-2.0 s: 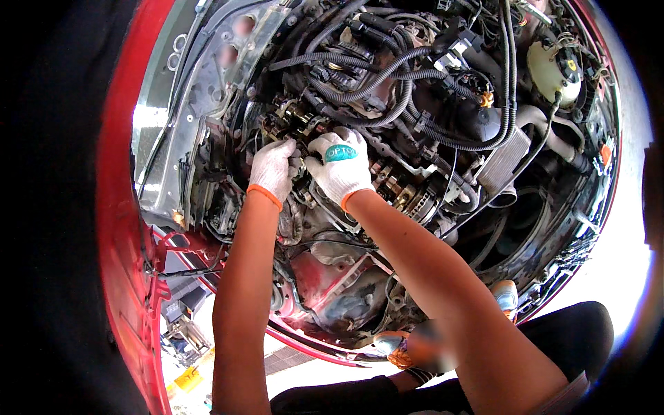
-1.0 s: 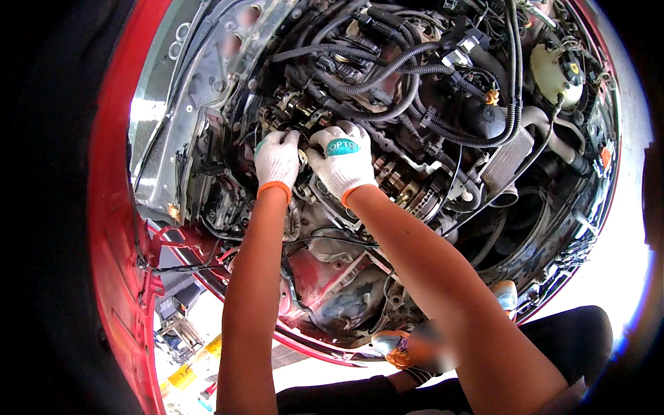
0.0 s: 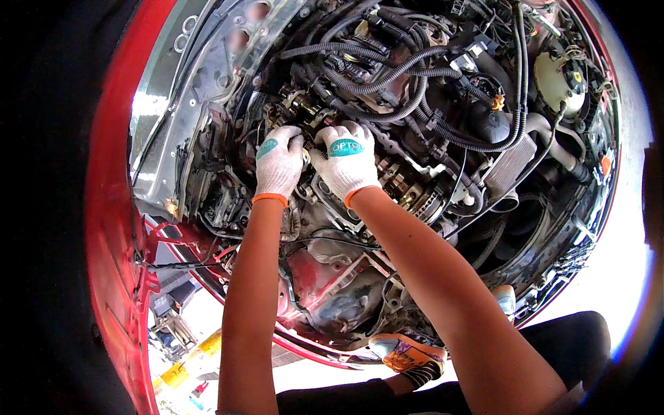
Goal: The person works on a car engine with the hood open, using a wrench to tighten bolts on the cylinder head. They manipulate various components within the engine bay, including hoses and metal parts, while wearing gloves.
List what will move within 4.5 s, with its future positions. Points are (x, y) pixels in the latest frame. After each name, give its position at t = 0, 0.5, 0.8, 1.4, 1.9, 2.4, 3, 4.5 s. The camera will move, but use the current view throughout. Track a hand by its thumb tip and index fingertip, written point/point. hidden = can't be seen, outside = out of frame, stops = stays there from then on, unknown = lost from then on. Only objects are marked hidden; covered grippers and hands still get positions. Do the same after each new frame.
left hand: (301, 135)/(297, 131) (302, 133)/(300, 129) (299, 134)/(297, 130) (305, 132)/(297, 133) (303, 133)/(297, 129) (304, 131)/(295, 130) (304, 129)/(294, 132) (341, 356)/(343, 354)
right hand: (314, 152)/(322, 140) (315, 152)/(324, 139) (316, 156)/(325, 140) (319, 157)/(326, 140) (328, 139)/(327, 136) (328, 138)/(328, 136) (328, 138)/(328, 137) (304, 120)/(303, 111)

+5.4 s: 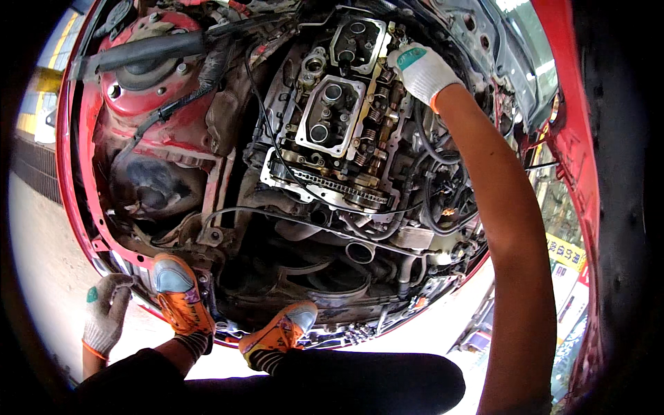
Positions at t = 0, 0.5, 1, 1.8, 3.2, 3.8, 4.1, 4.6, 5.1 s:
right hand: (402, 68)/(399, 62) (398, 70)/(406, 64) (394, 66)/(407, 67) (395, 68)/(408, 66) (392, 70)/(394, 66) (390, 68)/(396, 72) (391, 71)/(396, 71) (394, 71)/(396, 72) (389, 69)/(397, 71)

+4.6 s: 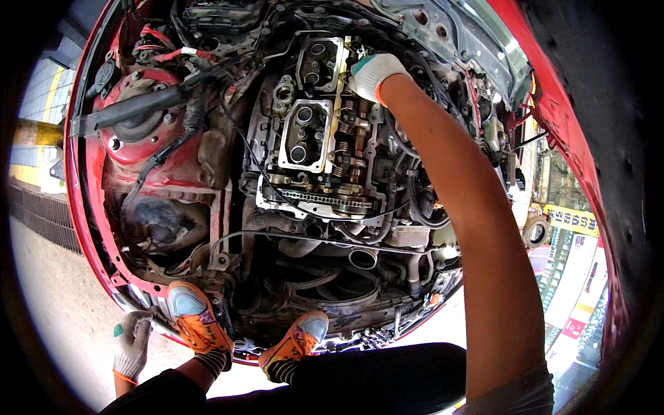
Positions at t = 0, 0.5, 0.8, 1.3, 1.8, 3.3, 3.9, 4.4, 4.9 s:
ratchet wrench with black handle and extension bar: hidden hidden hidden hidden hidden (384, 312) (384, 312) (397, 318) (416, 328)
left hand: (145, 324)/(147, 321) (145, 325)/(147, 321) (144, 325)/(147, 320) (145, 326)/(146, 321) (135, 302)/(136, 323) (158, 86)/(169, 83) (135, 105)/(150, 104) (135, 213)/(140, 200) (313, 306)/(353, 265)
right hand: (361, 81)/(364, 82) (355, 81)/(365, 81) (360, 84)/(368, 81) (364, 65)/(373, 66) (388, 263)/(391, 254) (291, 342)/(282, 344) (373, 340)/(366, 340) (378, 323)/(379, 321) (405, 327)/(415, 316)

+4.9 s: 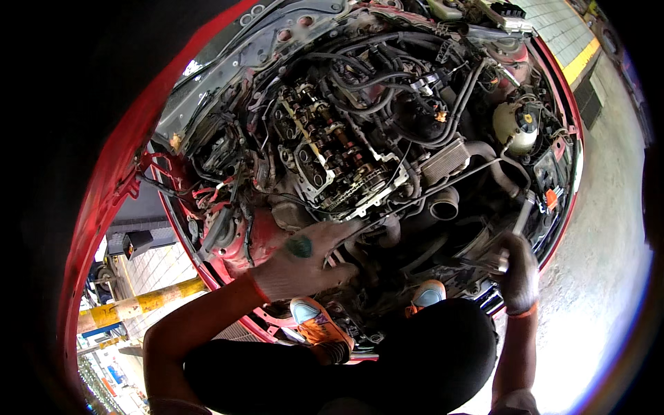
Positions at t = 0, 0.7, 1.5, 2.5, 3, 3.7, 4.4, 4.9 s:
ratchet wrench with black handle and extension bar: (508, 249) (238, 155) (247, 149) (242, 151) (239, 155) (240, 157) (239, 154) (260, 123)
left hand: (347, 274)/(357, 229) (243, 114)/(241, 118) (257, 112)/(256, 117) (259, 110)/(261, 111) (262, 112)/(265, 110) (260, 120)/(265, 119) (265, 111)/(269, 105) (261, 123)/(268, 115)
right hand: (498, 254)/(500, 237) (409, 127)/(411, 119) (405, 148)/(404, 134) stops

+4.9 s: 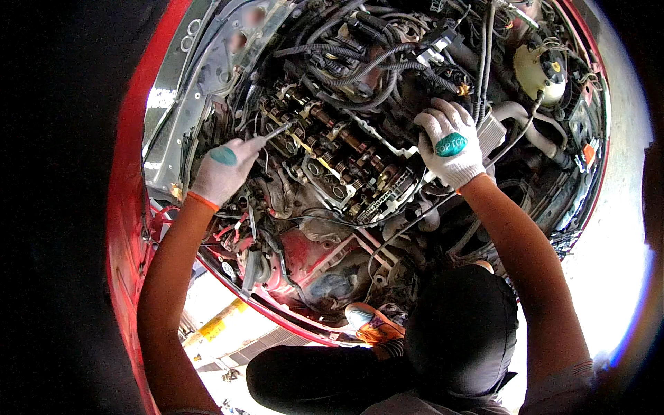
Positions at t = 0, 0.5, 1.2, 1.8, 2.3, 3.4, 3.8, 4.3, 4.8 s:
ratchet wrench with black handle and extension bar: (253, 146) (242, 189) (249, 184) (255, 142) (244, 180) (260, 144) (260, 143) (249, 194) (246, 204)
left hand: (252, 153)/(256, 140) (248, 140)/(254, 134) (252, 140)/(256, 131) (254, 145)/(258, 134) (253, 139)/(258, 134) (266, 142)/(268, 132) (265, 142)/(265, 133) (265, 147)/(267, 137) (264, 142)/(265, 132)
right hand: (427, 137)/(421, 119) (428, 137)/(422, 119) (429, 136)/(423, 119) (429, 135)/(423, 119) (429, 135)/(422, 119) (326, 120)/(324, 111) (317, 120)/(322, 112) (483, 54)/(481, 59) (321, 125)/(325, 116)

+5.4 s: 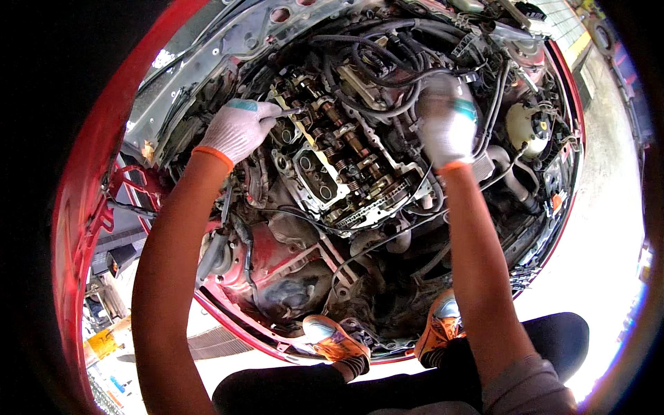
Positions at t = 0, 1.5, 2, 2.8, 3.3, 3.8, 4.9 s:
ratchet wrench with black handle and extension bar: (230, 176) (247, 121) (262, 113) (255, 111) (255, 111) (247, 126) (255, 126)
left hand: (272, 119)/(276, 111) (254, 124)/(268, 110) (252, 121)/(264, 109) (255, 116)/(261, 113) (262, 114)/(262, 109) (231, 92)/(247, 101) (220, 101)/(235, 105)
right hand: (432, 95)/(432, 87) (486, 137)/(481, 142) (487, 137)/(481, 143) (487, 137)/(483, 142) (488, 136)/(482, 141) (488, 134)/(484, 139) (491, 132)/(487, 139)

